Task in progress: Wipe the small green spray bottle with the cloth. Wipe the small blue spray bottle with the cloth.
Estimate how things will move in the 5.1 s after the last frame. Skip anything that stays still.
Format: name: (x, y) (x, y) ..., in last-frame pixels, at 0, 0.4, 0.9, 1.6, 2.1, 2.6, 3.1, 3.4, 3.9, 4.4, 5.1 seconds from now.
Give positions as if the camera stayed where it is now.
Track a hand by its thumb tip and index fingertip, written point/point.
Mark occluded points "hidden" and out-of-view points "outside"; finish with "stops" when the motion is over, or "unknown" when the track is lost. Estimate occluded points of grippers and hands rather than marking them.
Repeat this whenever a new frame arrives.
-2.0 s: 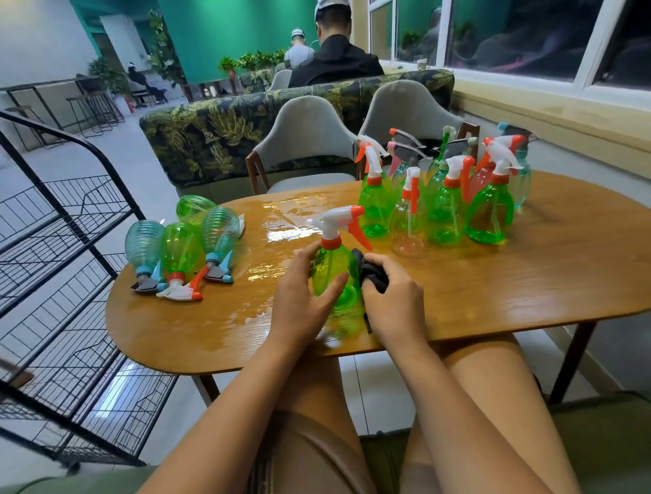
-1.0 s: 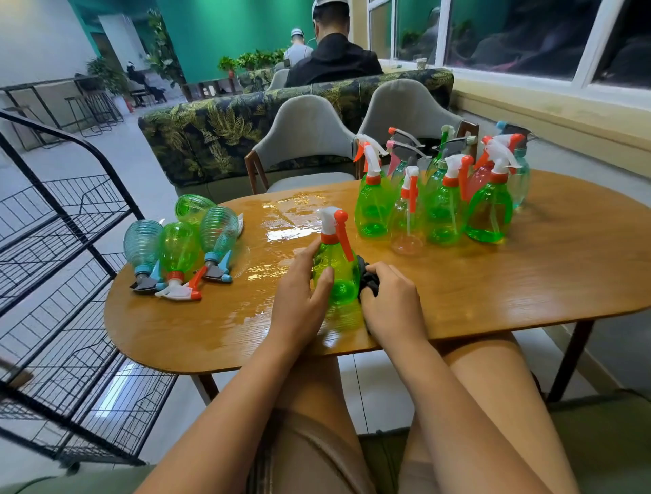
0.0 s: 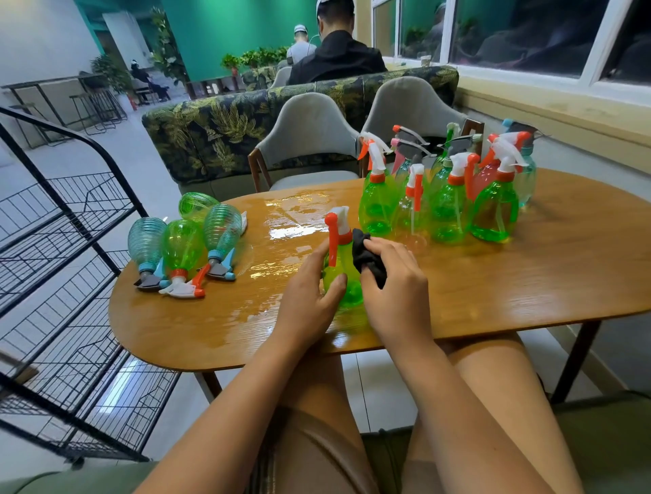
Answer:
green spray bottle with orange trigger: (343, 265) (346, 264) (341, 251) (337, 206) stops
black cloth: (367, 259) (377, 277) (377, 267) (373, 270) (371, 271) (352, 277) stops
blue ribbed spray bottle: (223, 235) (223, 235) (223, 235) (223, 235) (223, 235) (223, 235) (220, 230) (227, 228) (254, 232) (292, 244) (299, 249)
left hand: (344, 275)/(336, 241) (343, 274)/(335, 241) (352, 269)/(333, 231) (351, 213)/(326, 193) (353, 228)/(319, 200) (276, 258)/(260, 231) (240, 260)/(214, 231) (247, 264)/(223, 229) (275, 273)/(246, 223) (322, 291)/(290, 245) (307, 227)/(293, 203)
right hand: (365, 268)/(367, 242) (378, 285)/(373, 275) (384, 278)/(379, 259) (382, 279)/(378, 259) (380, 279)/(376, 259) (361, 286)/(355, 266) (357, 288)/(351, 269) stops

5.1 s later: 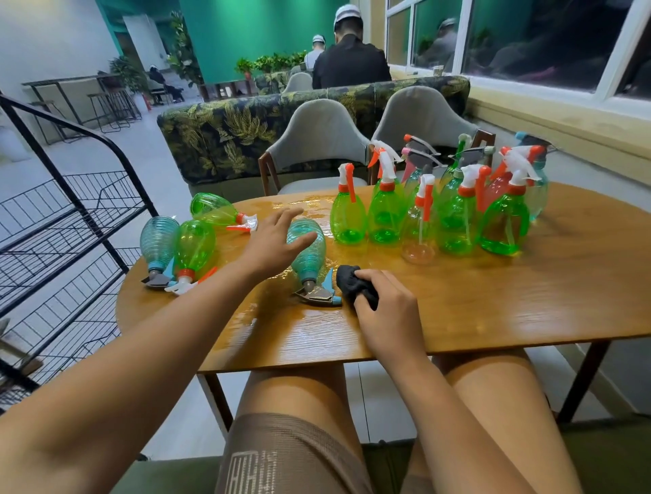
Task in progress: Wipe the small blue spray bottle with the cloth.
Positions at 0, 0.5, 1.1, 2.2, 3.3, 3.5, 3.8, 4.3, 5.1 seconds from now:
black cloth: (355, 285) (351, 291) (317, 306) (362, 289) (397, 314) (397, 314) (361, 296) (357, 285) (329, 297)
blue ribbed spray bottle: (307, 255) (326, 269) (328, 264) (317, 269) (312, 267) (313, 267) (314, 269) (324, 273) (327, 268)
left hand: (315, 233)/(302, 208) (340, 249)/(321, 228) (338, 250)/(322, 228) (318, 246)/(304, 233) (320, 239)/(293, 243) (317, 243)/(292, 239) (315, 245)/(297, 227) (328, 249)/(312, 231) (333, 247)/(320, 232)
right hand: (361, 294)/(357, 274) (359, 302)/(353, 285) (316, 320)/(310, 304) (343, 288)/(361, 288) (332, 318)/(328, 307) (322, 320)/(325, 309) (356, 295)/(357, 268) (369, 294)/(356, 267) (338, 313)/(321, 289)

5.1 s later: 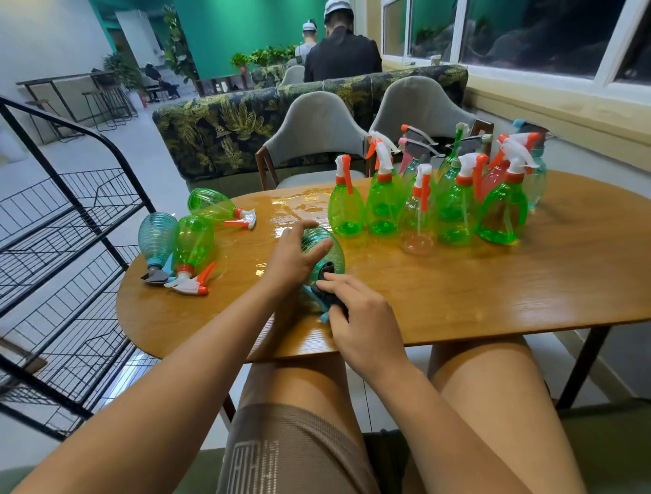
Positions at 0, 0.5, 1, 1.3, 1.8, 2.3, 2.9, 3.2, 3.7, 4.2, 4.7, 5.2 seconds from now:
black cloth: (328, 288) (348, 288) (316, 301) (342, 293) (389, 273) (381, 291) (389, 278) (394, 267) (389, 257) (370, 249) (373, 260) (365, 280)
blue ribbed spray bottle: (325, 260) (325, 265) (323, 263) (323, 263) (326, 267) (324, 269) (320, 262) (312, 244) (346, 263) (347, 271) (347, 269) (337, 270)
left hand: (331, 240)/(318, 225) (328, 242)/(314, 226) (328, 243)/(312, 228) (325, 244)/(307, 227) (328, 241)/(321, 215) (303, 270)/(338, 236) (308, 275)/(329, 228) (320, 267)/(307, 220) (356, 281)/(337, 247) (365, 290)/(344, 248) (360, 289)/(343, 253) (347, 270)/(324, 239)
right hand: (337, 304)/(320, 281) (358, 294)/(354, 280) (321, 313)/(318, 300) (350, 296)/(345, 282) (402, 278)/(391, 253) (402, 308)/(376, 267) (396, 283)/(392, 263) (396, 271)/(401, 254) (394, 265)/(397, 237) (377, 251)/(375, 224) (378, 260)/(375, 233) (374, 296)/(367, 282)

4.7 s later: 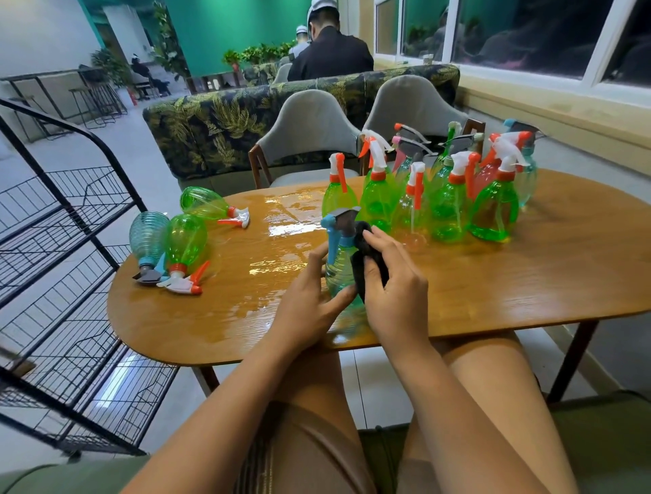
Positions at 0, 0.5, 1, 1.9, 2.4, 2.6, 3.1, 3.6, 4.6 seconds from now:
black cloth: (367, 258) (359, 278) (365, 259) (369, 277) (367, 254) (367, 254) (371, 278) (366, 254) (370, 279)
left hand: (354, 287)/(337, 251) (342, 268)/(318, 237) (347, 271)/(324, 238) (341, 271)/(324, 234) (356, 283)/(334, 243) (356, 282)/(333, 240) (346, 278)/(325, 241) (353, 283)/(331, 244) (355, 284)/(331, 245)
right hand: (373, 258)/(369, 231) (368, 294)/(361, 280) (369, 272)/(367, 249) (370, 288)/(365, 282) (370, 261)/(365, 234) (369, 261)/(364, 236) (375, 290)/(370, 284) (371, 266)/(365, 241) (375, 289)/(367, 285)

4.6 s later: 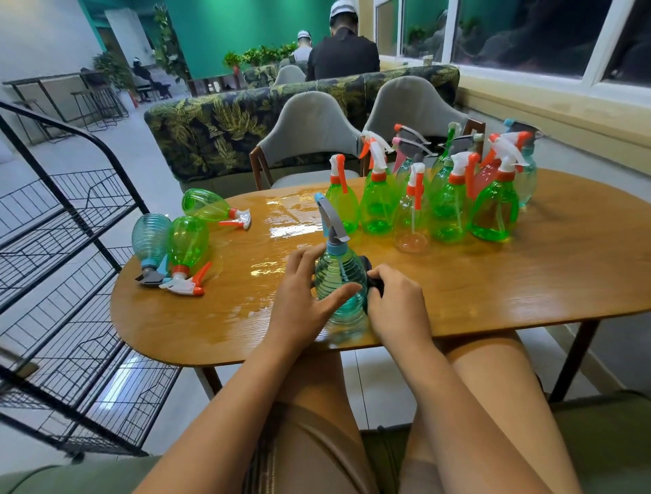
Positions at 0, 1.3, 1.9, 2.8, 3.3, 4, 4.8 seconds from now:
black cloth: (371, 279) (369, 280) (364, 250) (371, 282) (363, 255) (364, 284) (364, 261)
left hand: (356, 285)/(332, 246) (349, 277)/(328, 242) (346, 276)/(330, 245) (354, 283)/(326, 242) (351, 288)/(328, 243) (354, 281)/(327, 243) (350, 278)/(328, 238)
right hand: (376, 289)/(368, 285) (375, 286)/(368, 281) (368, 263)/(365, 238) (377, 291)/(372, 283) (368, 267)/(363, 244) (370, 294)/(367, 288) (365, 269)/(363, 248)

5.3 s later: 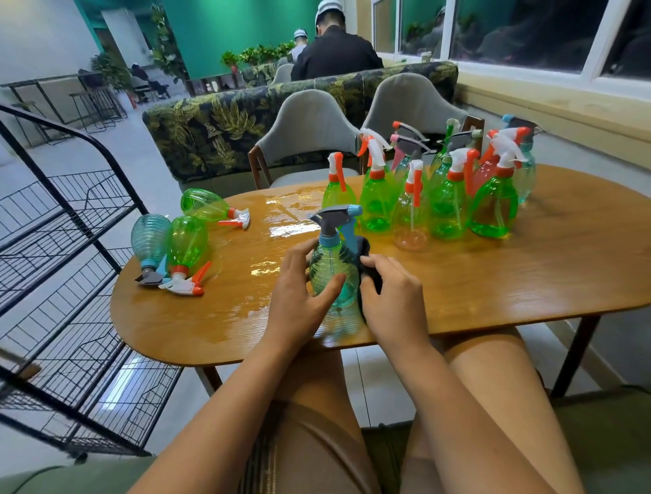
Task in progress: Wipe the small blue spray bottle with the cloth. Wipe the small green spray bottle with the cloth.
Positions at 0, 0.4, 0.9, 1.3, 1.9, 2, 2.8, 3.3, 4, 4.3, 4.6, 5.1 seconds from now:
black cloth: (367, 264) (362, 282) (367, 253) (360, 248) (371, 281) (372, 281) (373, 277) (371, 276) (356, 275) stops
blue ribbed spray bottle: (333, 265) (330, 265) (337, 268) (336, 269) (338, 268) (339, 268) (352, 229) (369, 217) stops
green spray bottle with orange trigger: (186, 249) (186, 249) (186, 249) (186, 249) (186, 249) (186, 249) (186, 249) (186, 249) (196, 259) (200, 263) (204, 258) (279, 244)
left hand: (342, 276)/(322, 240) (347, 275)/(319, 239) (344, 279)/(327, 241) (351, 281)/(333, 244) (348, 281)/(329, 244) (350, 283)/(329, 244) (366, 242)/(340, 207) (379, 237)/(348, 207) (232, 246)/(210, 214) (221, 248)/(198, 213) (217, 249)/(203, 215) (297, 249)/(284, 207)
right hand: (369, 274)/(362, 259) (371, 289)/(363, 284) (372, 272)/(367, 253) (366, 265)/(361, 243) (374, 287)/(367, 284) (374, 287)/(367, 284) (376, 284)/(374, 276) (374, 285)/(371, 277) (362, 288)/(357, 281) stops

